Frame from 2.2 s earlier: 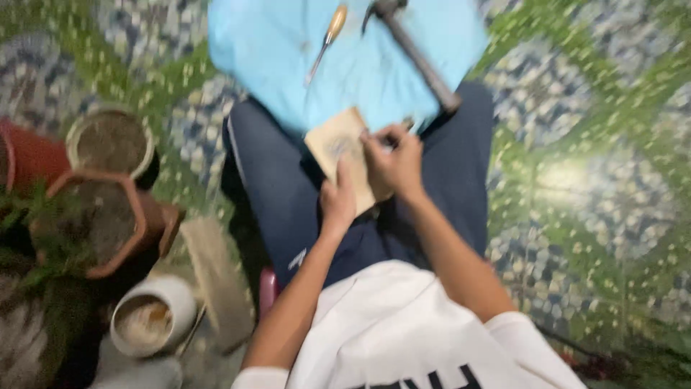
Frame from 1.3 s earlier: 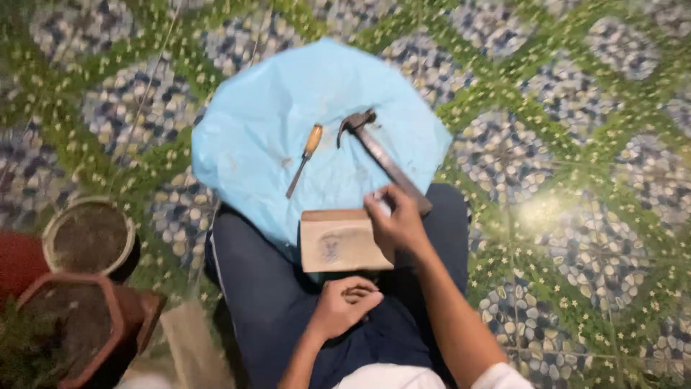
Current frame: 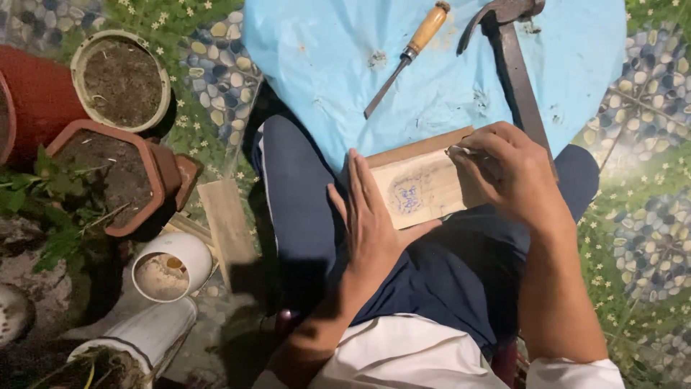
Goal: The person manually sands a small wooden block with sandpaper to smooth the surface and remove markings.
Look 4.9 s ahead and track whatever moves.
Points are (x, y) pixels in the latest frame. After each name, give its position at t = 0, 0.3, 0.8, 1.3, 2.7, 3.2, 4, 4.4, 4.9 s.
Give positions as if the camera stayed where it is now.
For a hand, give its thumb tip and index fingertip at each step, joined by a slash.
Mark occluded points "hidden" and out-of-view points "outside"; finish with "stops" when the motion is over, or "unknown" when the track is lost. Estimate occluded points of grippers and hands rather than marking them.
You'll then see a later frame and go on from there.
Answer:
folded white sandpaper piece: (460, 151) (459, 148) (438, 151) (403, 159) (503, 198) (496, 179) (506, 207) (521, 266) (545, 313)
left hand: (442, 221)/(360, 159) (434, 212)/(364, 157) (432, 215)/(363, 157) (430, 214)/(358, 158) (424, 217)/(364, 157) (420, 214)/(366, 151) (420, 219)/(366, 151) (428, 205)/(369, 156) (432, 222)/(370, 151)
right hand: (458, 152)/(459, 141) (460, 151)/(454, 145) (434, 155)/(435, 146) (407, 163)/(401, 159) (495, 195)/(500, 191) (483, 176)/(491, 172) (491, 204)/(494, 202) (530, 256)/(516, 249) (526, 314)/(516, 287)

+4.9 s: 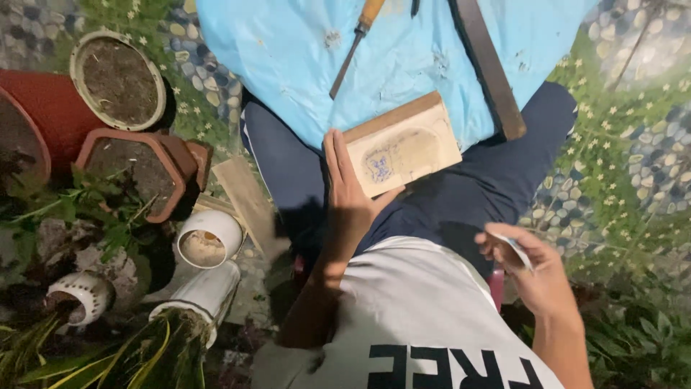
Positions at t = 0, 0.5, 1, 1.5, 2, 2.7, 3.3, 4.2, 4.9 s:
small wooden block with blue markings: (398, 145) (402, 142) (404, 141) (404, 139) (407, 136) (400, 130) stops
folded white sandpaper piece: (512, 249) (486, 160) (452, 149) (449, 152) (452, 133) (449, 130) (449, 130) (449, 128) (455, 136)
left hand: (405, 185)/(336, 133) (398, 170)/(345, 127) (397, 168)/(349, 128) (419, 176)/(347, 121) (427, 179)/(402, 102) (423, 167)/(402, 94) (409, 128)/(401, 94) (402, 124)/(399, 93) (400, 125)/(401, 93)
right hand: (496, 250)/(488, 229) (480, 167)/(478, 149) (460, 155)/(453, 137) (450, 164)/(449, 137) (449, 143)/(448, 117) (447, 142)/(444, 114) (442, 147)/(442, 116) (443, 145)/(441, 117) (448, 152)/(445, 124)

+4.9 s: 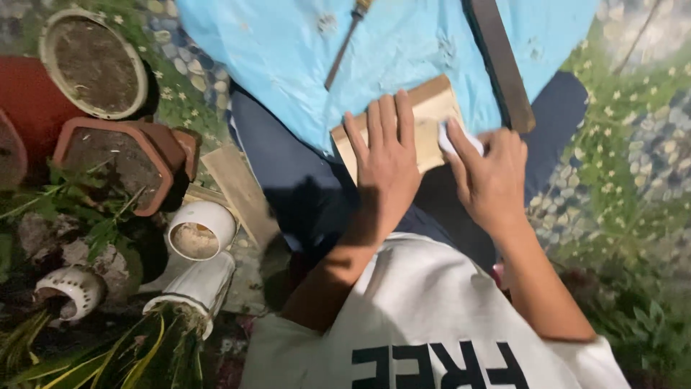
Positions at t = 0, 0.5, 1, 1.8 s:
folded white sandpaper piece: (457, 139) (459, 148) (455, 143) (461, 158)
left hand: (399, 130)/(399, 95) (400, 127)/(401, 93) (427, 146)/(399, 96) (405, 124)/(398, 94)
right hand: (448, 156)/(446, 126) (452, 162)/(451, 133) (446, 157)/(448, 129) (455, 175)/(454, 145)

